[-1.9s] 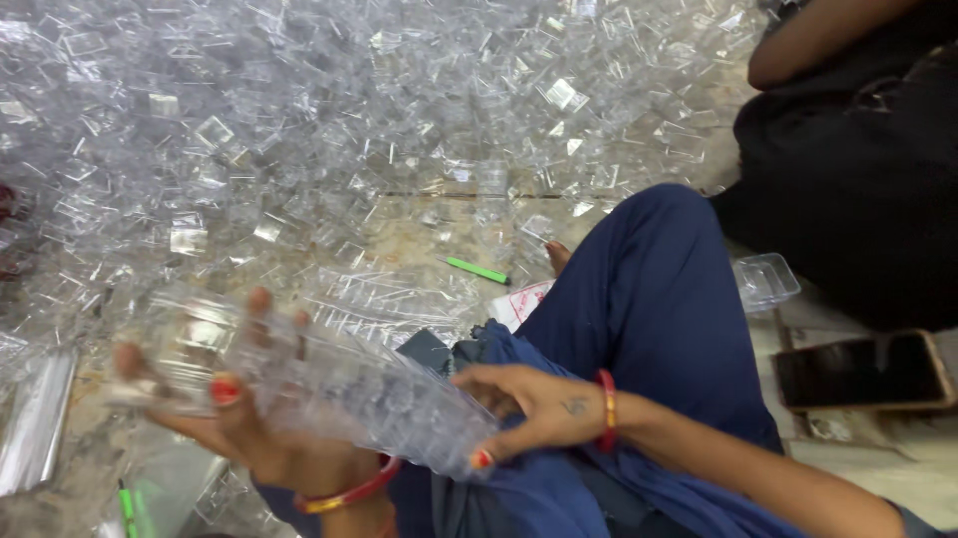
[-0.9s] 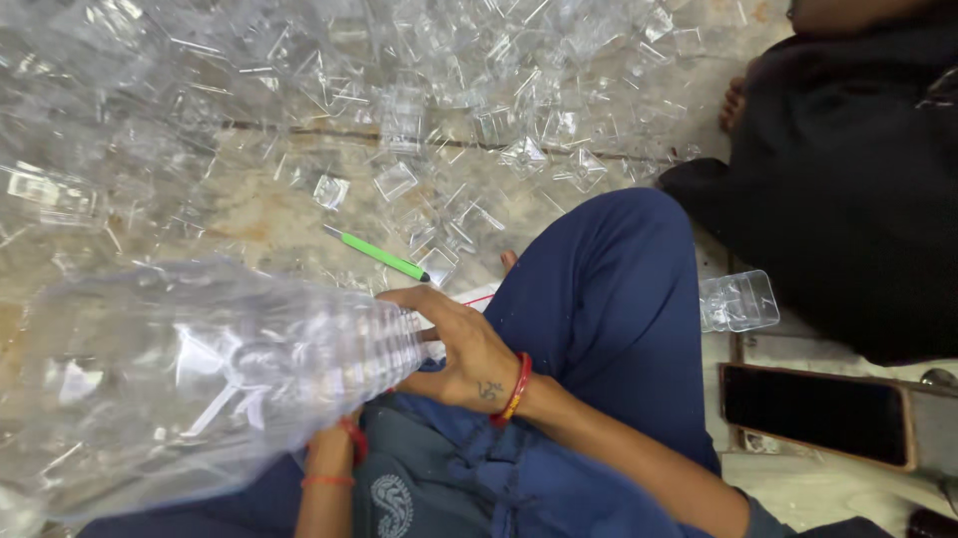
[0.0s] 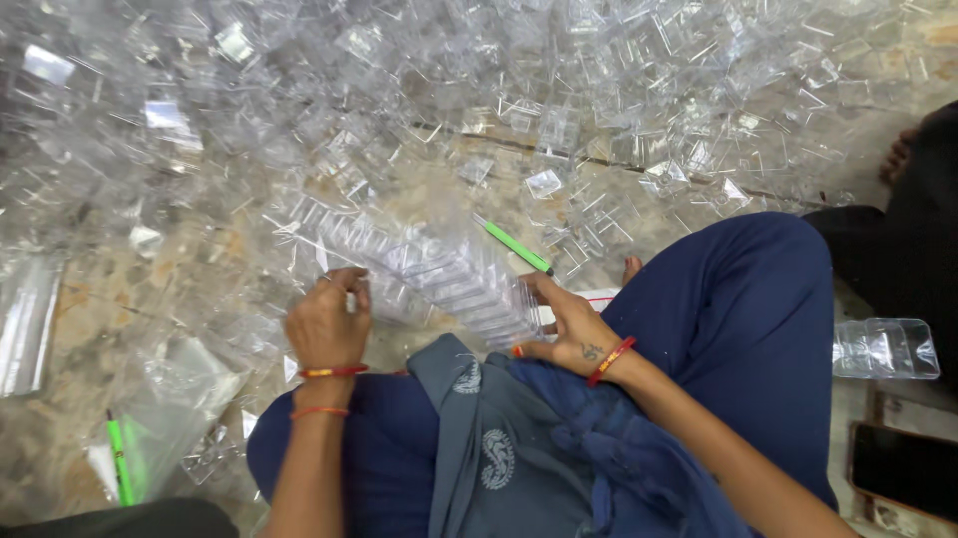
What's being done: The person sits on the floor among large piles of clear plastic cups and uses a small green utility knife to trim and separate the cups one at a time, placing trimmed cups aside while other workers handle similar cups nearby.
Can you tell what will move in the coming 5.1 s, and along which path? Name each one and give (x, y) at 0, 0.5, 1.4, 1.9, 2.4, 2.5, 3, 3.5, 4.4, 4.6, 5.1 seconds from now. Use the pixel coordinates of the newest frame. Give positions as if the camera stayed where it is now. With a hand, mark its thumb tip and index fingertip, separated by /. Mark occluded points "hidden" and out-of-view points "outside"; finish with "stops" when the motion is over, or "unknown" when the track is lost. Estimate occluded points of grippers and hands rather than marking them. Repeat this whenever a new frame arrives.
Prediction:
stack of clear plastic cups: (457, 284) (421, 284) (446, 306) (419, 297) (390, 291) (390, 289) (377, 285) (389, 281) (401, 283) (405, 283) (428, 296)
clear plastic bag of cups: (374, 269) (392, 279) (415, 283) (403, 278) (395, 271) (394, 270) (376, 265) (395, 275) (405, 282) (408, 281) (433, 297)
left hand: (362, 286)/(367, 278) (304, 266)/(335, 205) (330, 251)/(365, 192) (439, 345)/(472, 270) (483, 343)/(490, 269) (479, 326)/(487, 264) (462, 319)/(475, 262) (420, 263)/(369, 231) (345, 200)/(274, 186) (346, 206)/(282, 199) (353, 223)/(321, 254)
right hand: (516, 351)/(513, 284) (501, 361)/(494, 297) (502, 354)/(499, 312) (503, 288)/(472, 311) (481, 323)/(506, 278) (482, 310)/(507, 275) (482, 263)/(479, 283) (473, 302)/(486, 278) (482, 284)/(491, 259) (484, 285)/(492, 260) (516, 285)/(537, 256)

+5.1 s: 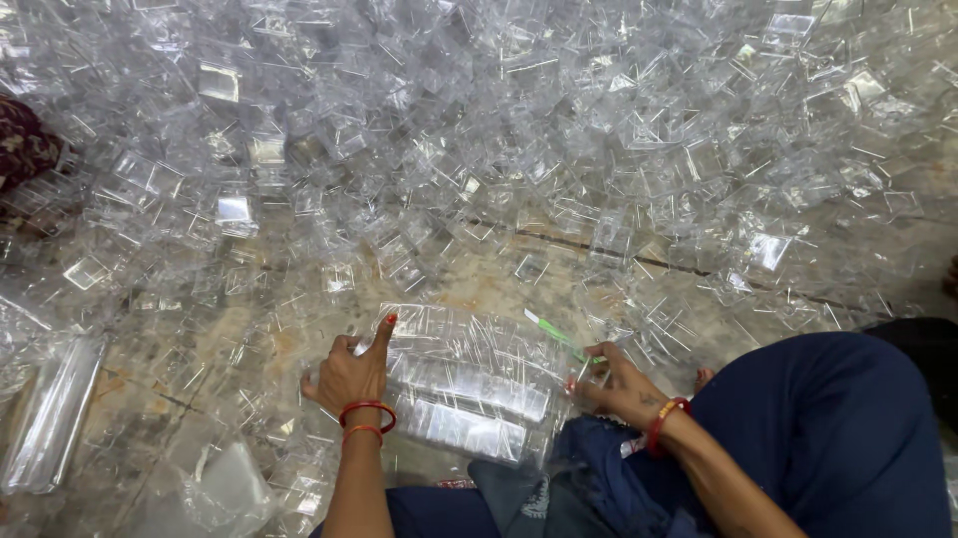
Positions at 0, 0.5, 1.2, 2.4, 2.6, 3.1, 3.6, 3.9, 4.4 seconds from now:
stack of clear plastic cups: (467, 389) (487, 393) (485, 392) hidden hidden hidden hidden hidden hidden
clear plastic bag of cups: (472, 389) (487, 393) (485, 392) (461, 379) (446, 375) (433, 340) (446, 375) (451, 380) (471, 393)
left hand: (395, 311)/(357, 339) (405, 329)/(349, 300) (469, 369)/(416, 305) (601, 425)/(596, 397) (547, 431)/(545, 374) (347, 396)/(346, 387) (303, 381)/(325, 370) (328, 389)/(311, 383) (332, 403)/(264, 343)
right hand: (561, 381)/(578, 347) (585, 402)/(594, 355) (594, 413)/(593, 344) (571, 374)/(555, 339) (566, 378)/(561, 360) (536, 275)/(554, 276) (549, 259)/(563, 256) (562, 271)/(523, 276) (557, 256)/(555, 182)

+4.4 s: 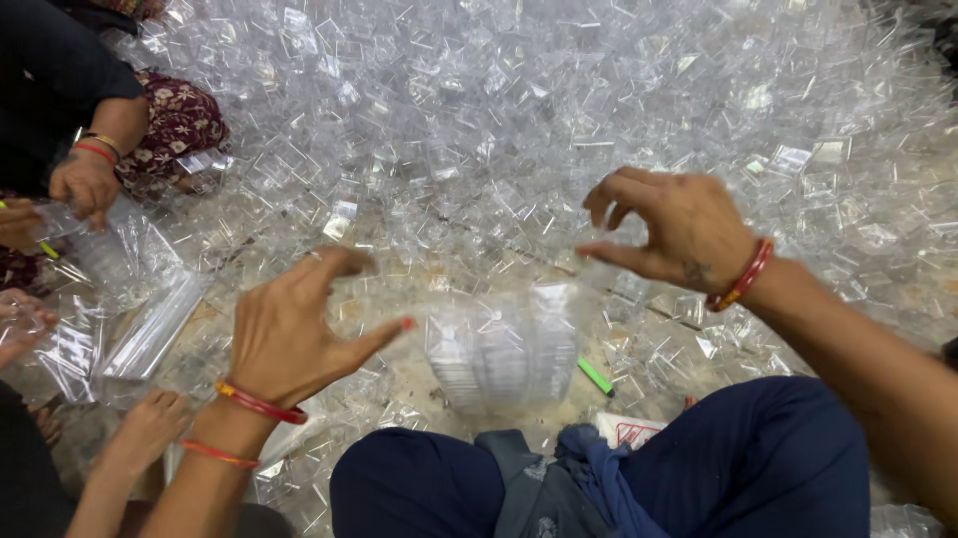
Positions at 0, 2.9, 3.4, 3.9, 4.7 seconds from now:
clear plastic bag of cups: (501, 351) outside hidden hidden hidden
green utility knife: (593, 374) (593, 374) (593, 374) (572, 361) (583, 354)
left hand: (402, 329)/(368, 275) outside outside unknown

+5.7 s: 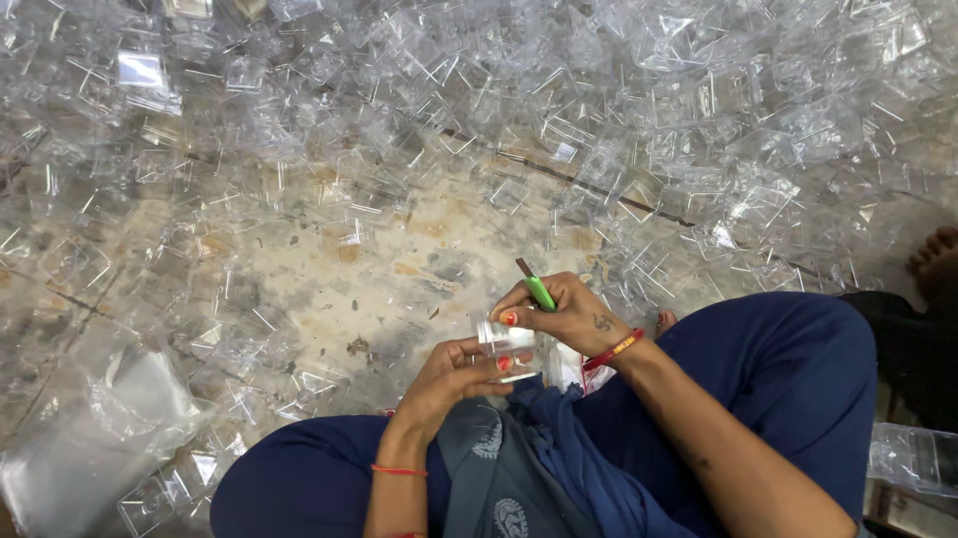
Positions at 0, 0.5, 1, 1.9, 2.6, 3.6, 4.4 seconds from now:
green utility knife: (539, 291) (541, 286) (542, 277) (535, 285) (542, 281) (569, 278) (555, 289)
clear plastic cup: (506, 347) (508, 356) (498, 321) (489, 331) (500, 326) (528, 318) (494, 314)
left hand: (500, 362)/(515, 347) (494, 368)/(512, 351) (499, 351)/(476, 286) (500, 351)/(485, 335) (498, 338)/(494, 339) (507, 343)/(514, 349) (465, 312)/(467, 287)
right hand: (508, 318)/(497, 316) (509, 316)/(497, 318) (517, 284)/(508, 294) (505, 296)/(499, 306) (503, 299)/(501, 288) (521, 282)/(517, 270) (535, 281)/(523, 268)

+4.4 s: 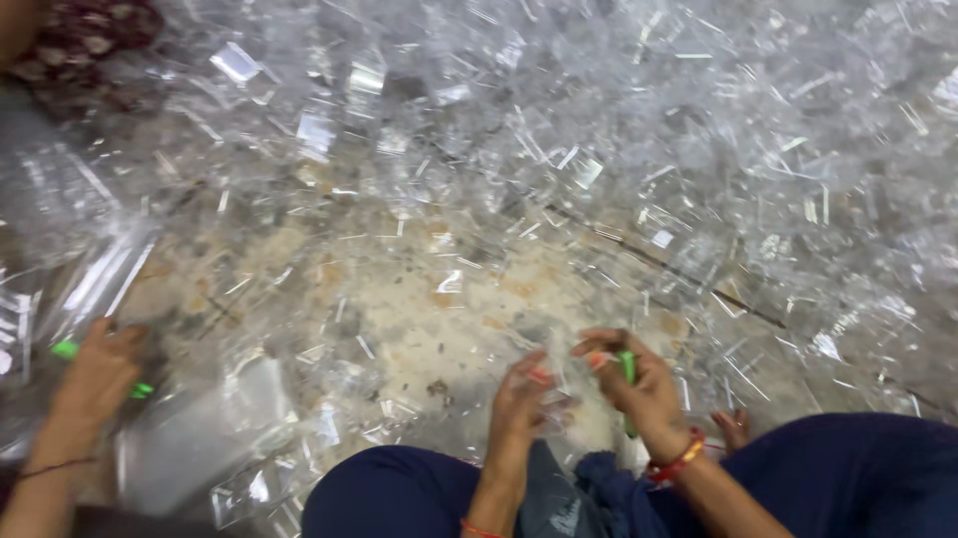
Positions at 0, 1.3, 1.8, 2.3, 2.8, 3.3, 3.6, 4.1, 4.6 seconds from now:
green utility knife: (627, 368) (582, 417) (577, 414) (582, 430) (655, 428) (602, 446) (599, 444) (605, 441) (625, 425)
clear plastic cup: (561, 381) (511, 407) (516, 410) (527, 422) (525, 414) (522, 406) (519, 408) (544, 418) (582, 420)
left hand: (535, 374)/(537, 349) (467, 384)/(516, 359) (470, 386)/(519, 360) (482, 390)/(531, 356) (497, 397)/(522, 349) (523, 391)/(510, 358) (520, 393)/(505, 358) (554, 405)/(535, 366) (588, 429)/(573, 383)
right hand: (608, 356)/(596, 340) (579, 429)/(572, 411) (584, 427)/(575, 408) (583, 439)/(570, 423) (617, 435)/(594, 416) (551, 452)/(550, 426) (551, 451)/(548, 432) (577, 443)/(571, 426) (588, 444)/(591, 436)

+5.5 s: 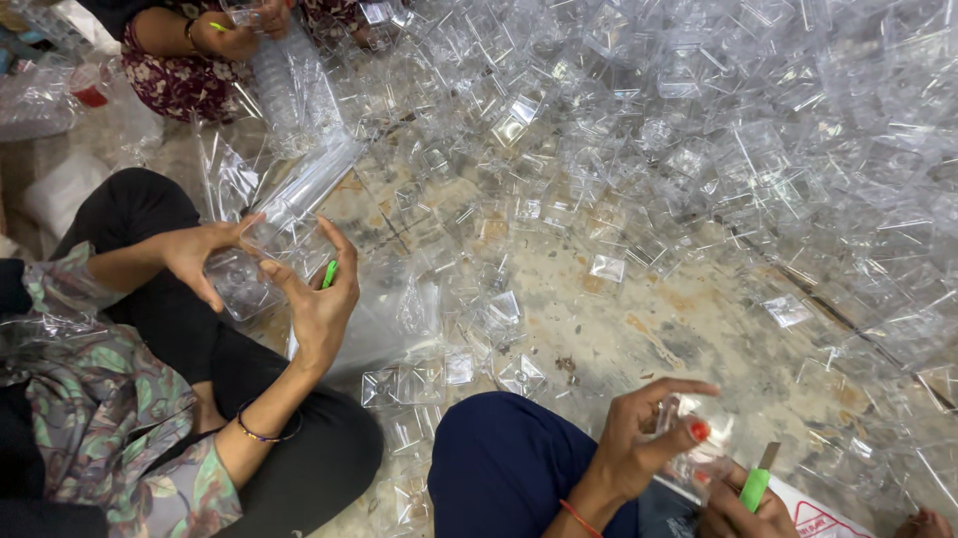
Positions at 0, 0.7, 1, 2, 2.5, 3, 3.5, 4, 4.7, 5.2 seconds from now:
green utility knife: (754, 487) (800, 493) (855, 500) (792, 475) (775, 474) (738, 474) (737, 477) (750, 472) (728, 472) (711, 489)
clear plastic cup: (696, 444) (723, 435) (766, 446) (725, 426) (707, 435) (663, 432) (660, 424) (677, 439) (649, 454) (641, 458)
clear plastic cup: (296, 254) (296, 254) (296, 254) (301, 307) (302, 322) (309, 329) (334, 331) (350, 369) (324, 362) (640, 425)
left hand: (679, 432)/(690, 402) (269, 281)/(322, 234) (351, 284)/(275, 258) (437, 356)/(403, 311) (318, 324)/(283, 318) (299, 320)/(271, 322) (342, 341)/(344, 301) (374, 372)/(358, 360) (343, 366)/(321, 334) (648, 424)/(633, 389)
right hand: (699, 475)/(681, 443) (733, 464)/(729, 456) (771, 463)/(778, 459) (731, 450)/(741, 444) (719, 456)/(720, 447) (680, 459)/(687, 461) (681, 461)/(682, 459) (699, 462)/(698, 463) (676, 465)/(674, 464) (649, 482)/(656, 472)

